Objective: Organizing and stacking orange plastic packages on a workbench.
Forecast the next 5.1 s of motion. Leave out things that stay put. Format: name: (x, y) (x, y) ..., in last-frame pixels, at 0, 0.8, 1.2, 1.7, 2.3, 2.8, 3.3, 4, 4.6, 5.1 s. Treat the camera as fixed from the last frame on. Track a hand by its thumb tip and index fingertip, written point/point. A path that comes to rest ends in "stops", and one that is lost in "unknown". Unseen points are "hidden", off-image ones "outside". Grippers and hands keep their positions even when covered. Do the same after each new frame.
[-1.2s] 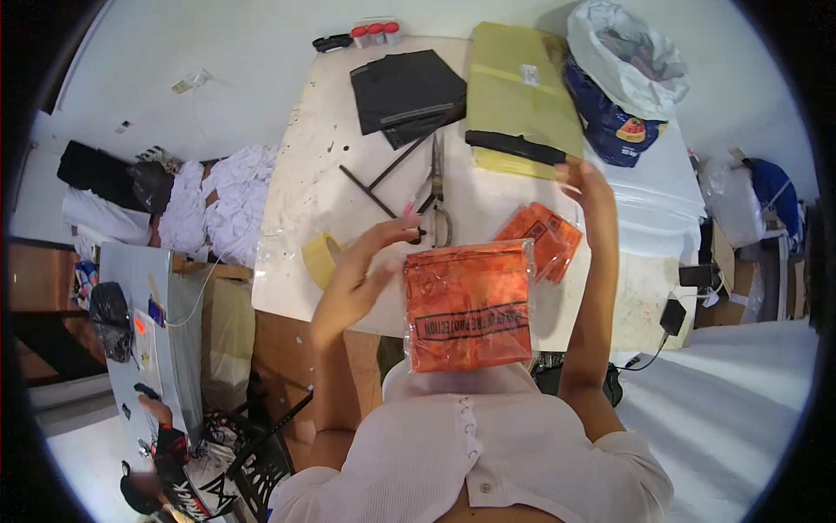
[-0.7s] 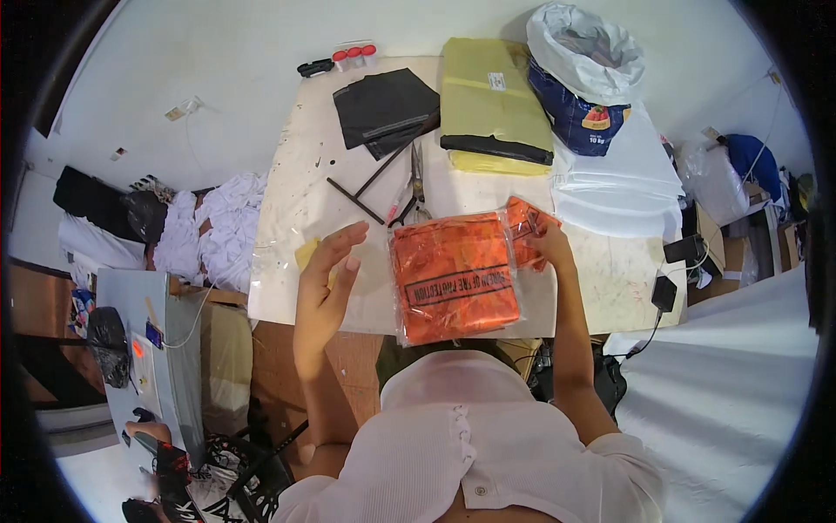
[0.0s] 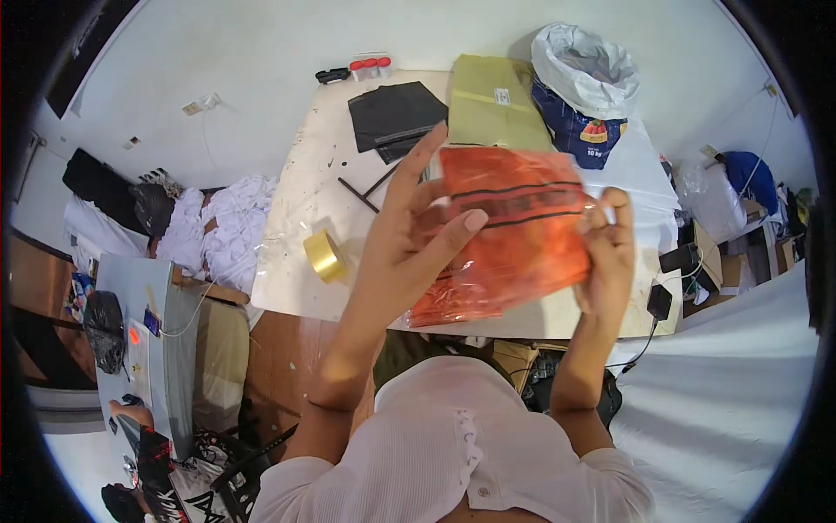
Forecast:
stack of orange plastic packages: (455, 301) (455, 301) (453, 272) (437, 269) (445, 275) stops
orange printed plastic package: (509, 225) (461, 248) (449, 246) (431, 245) stops
orange printed plastic package: (531, 233) (531, 233) (531, 233) (531, 233) (531, 233) (531, 233) (531, 233) (521, 240) (550, 159) (487, 155)
left hand: (468, 212)/(447, 143) (416, 236)/(387, 200) (374, 238)/(402, 222) (363, 240)/(402, 226) (331, 216)/(353, 193) (423, 239)/(407, 202) (427, 245)/(407, 206) (415, 237)/(404, 207) (516, 143)/(502, 97) (413, 139)/(415, 139)
right hand: (585, 225)/(603, 200) (538, 218)/(512, 203) (535, 258)/(491, 208) (505, 210)/(470, 207) (516, 188)/(504, 164) (432, 232)/(430, 195) (435, 240)/(430, 204) (540, 244)/(556, 254) (592, 172)/(604, 137) (532, 133)/(538, 100)

